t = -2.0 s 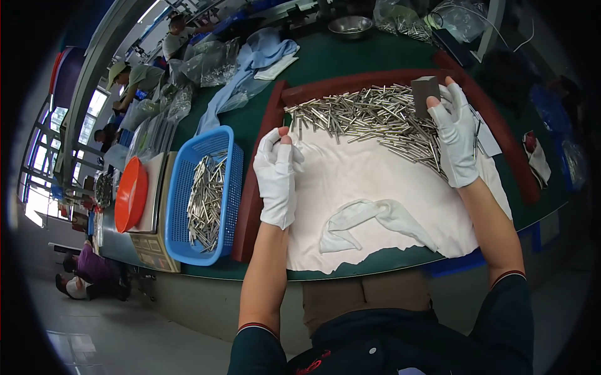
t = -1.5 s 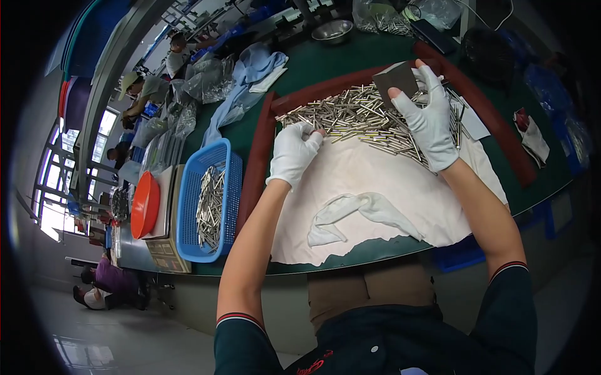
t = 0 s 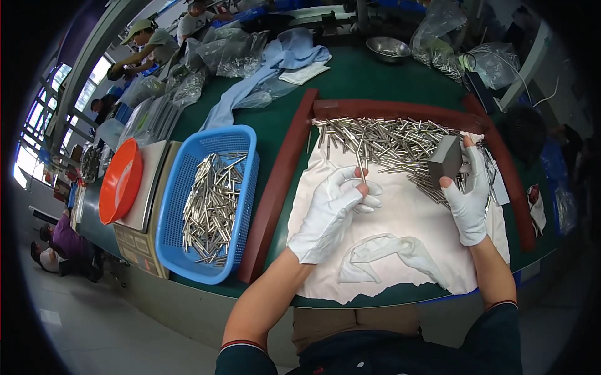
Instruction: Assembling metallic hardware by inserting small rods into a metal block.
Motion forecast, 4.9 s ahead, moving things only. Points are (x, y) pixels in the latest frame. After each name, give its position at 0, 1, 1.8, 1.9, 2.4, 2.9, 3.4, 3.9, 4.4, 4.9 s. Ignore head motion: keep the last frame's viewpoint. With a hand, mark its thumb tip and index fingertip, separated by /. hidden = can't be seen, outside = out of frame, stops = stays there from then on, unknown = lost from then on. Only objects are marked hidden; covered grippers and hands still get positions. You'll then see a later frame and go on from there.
dark gray rectangular block: (445, 158) (440, 165) (415, 185) (414, 185) (418, 188) (417, 188) (418, 187) (416, 187) (424, 181) (425, 183)
small shiny metal rod: (362, 172) (366, 178) (391, 199) (390, 200) (392, 201) (390, 201) (393, 203) (396, 211) (402, 216) (391, 195)
left hand: (365, 186)/(366, 175) (369, 195)/(362, 162) (393, 215)/(387, 182) (390, 214)/(387, 183) (392, 218)/(391, 186) (393, 217)/(394, 188) (394, 219)/(398, 189) (397, 222)/(397, 193) (402, 229)/(399, 197) (392, 216)/(387, 177)
right hand: (437, 179)/(462, 139) (429, 186)/(458, 141) (411, 214)/(430, 158) (411, 214)/(429, 158) (408, 217)/(430, 158) (405, 217)/(435, 155) (407, 216)/(437, 155) (403, 219)/(435, 157) (410, 213)/(454, 150) (414, 209)/(451, 156)

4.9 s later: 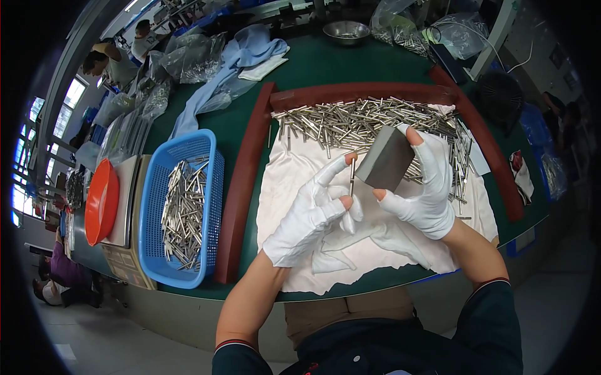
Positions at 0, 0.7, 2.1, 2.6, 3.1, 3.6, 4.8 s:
dark gray rectangular block: (385, 159) (374, 164) (381, 166) (378, 167) (379, 164) (398, 155) (380, 167)
small shiny metal rod: (352, 176) (359, 194) (355, 184) (354, 184) (357, 189) (345, 172) (352, 178)
left hand: (352, 198)/(348, 158) (358, 204)/(358, 169) (357, 204)/(353, 169) (359, 205)/(356, 169) (356, 206)/(351, 167) (346, 196)/(337, 155) (355, 202)/(347, 162)
right hand: (380, 188)/(408, 126) (369, 197)/(392, 133) (371, 198)/(400, 136) (370, 199)/(398, 135) (371, 200)/(399, 135) (387, 185)/(422, 125) (371, 198)/(399, 146)

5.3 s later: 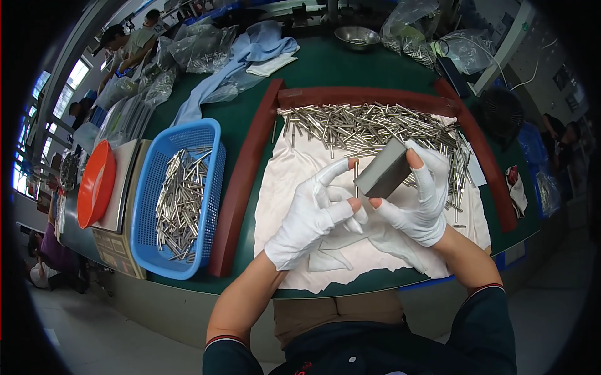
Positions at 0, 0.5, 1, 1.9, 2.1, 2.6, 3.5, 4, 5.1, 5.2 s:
dark gray rectangular block: (384, 170) (398, 158) (383, 166) (376, 165) (382, 166) (386, 165) (379, 166) (402, 158) (409, 168) (405, 167)
small shiny metal rod: (356, 180) (353, 175) (356, 178) (360, 195) (361, 190) (352, 176) (363, 197) (357, 180) (336, 182) (326, 192)
left hand: (358, 205)/(349, 166) (355, 200)/(343, 158) (357, 201)/(346, 161) (359, 204)/(350, 166) (360, 205)/(351, 165) (352, 198)/(346, 162) (361, 204)/(359, 169) (355, 200)/(353, 166) (337, 196)/(334, 167) (327, 205)/(324, 174)
right hand: (372, 200)/(405, 149) (384, 186)/(425, 134) (374, 196)/(407, 138) (369, 198)/(402, 140) (371, 200)/(402, 142) (375, 196)/(408, 137) (369, 201)/(401, 140) (386, 190)/(430, 131) (394, 196)/(439, 147) (388, 197)/(429, 146)

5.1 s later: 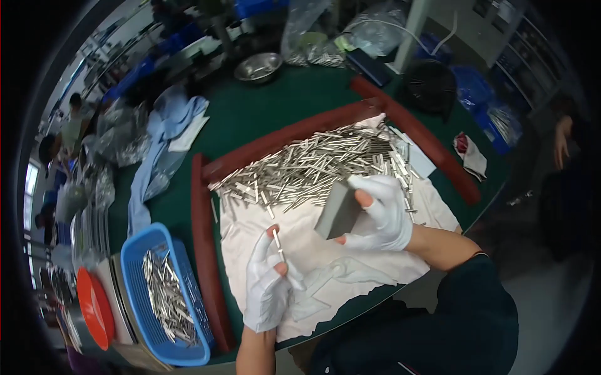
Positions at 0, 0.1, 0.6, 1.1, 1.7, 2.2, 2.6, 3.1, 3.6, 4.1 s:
dark gray rectangular block: (337, 211) (333, 211) (346, 196) (345, 180) (352, 165) (346, 179) (327, 188) (314, 229) (300, 227) (324, 208)
small shiny metal rod: (279, 246) (274, 257) (288, 242) (296, 228) (278, 229) (273, 227) (279, 240) (294, 243) (294, 241) (310, 228)
left hand: (282, 265)/(273, 226) (277, 275)/(267, 236) (282, 268)/(288, 228) (293, 260)/(294, 214) (282, 258)/(280, 210) (280, 255)/(274, 206) (283, 266)/(275, 215) (300, 268)/(290, 223) (297, 262)/(287, 222) (315, 253)/(298, 208)
right hand: (336, 234)/(357, 188) (331, 238)/(347, 188) (340, 234)/(366, 164) (349, 205)/(366, 153) (354, 195)/(375, 142) (341, 212)/(344, 157) (330, 216)/(344, 161) (327, 242)/(319, 212) (312, 246)/(301, 219) (332, 225)/(337, 190)

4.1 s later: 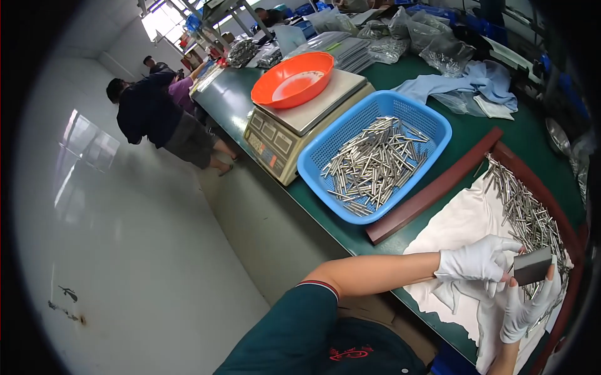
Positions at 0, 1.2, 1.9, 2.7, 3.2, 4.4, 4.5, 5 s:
small shiny metal rod: (514, 264) (511, 272) (519, 239) (507, 255) (506, 255) (507, 258) (500, 273) (503, 275)
left hand: (502, 280)/(518, 247) (501, 286)/(521, 252) (507, 265)/(520, 228) (501, 269)/(508, 239) (499, 270)/(506, 241) (500, 275)/(507, 252) (501, 276)/(508, 252) (505, 277)/(512, 256)
right hand: (516, 281)/(552, 267) (520, 280)/(554, 267) (535, 278)/(564, 265) (510, 281)/(551, 254) (508, 282)/(549, 252) stops

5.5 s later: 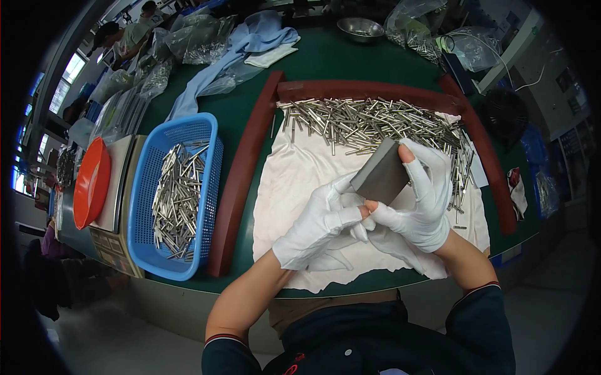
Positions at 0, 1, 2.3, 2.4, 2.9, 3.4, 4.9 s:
dark gray rectangular block: (380, 173) (389, 168) (401, 155) (411, 157) (391, 160) (393, 168) (410, 162)
small shiny metal rod: (362, 194) (355, 177) (349, 170) (369, 176) (351, 176) (360, 178) (376, 177)
left hand: (364, 207)/(360, 174) (354, 198)/(353, 163) (350, 193)/(351, 160) (362, 200)/(367, 162) (350, 199)/(350, 159) (357, 199)/(357, 166) (376, 199)/(376, 151)
right hand: (372, 203)/(398, 143) (382, 199)/(406, 139) (396, 181)/(420, 131) (402, 181)/(430, 134) (388, 186)/(408, 132) (386, 198)/(406, 140) (414, 177)/(427, 140)

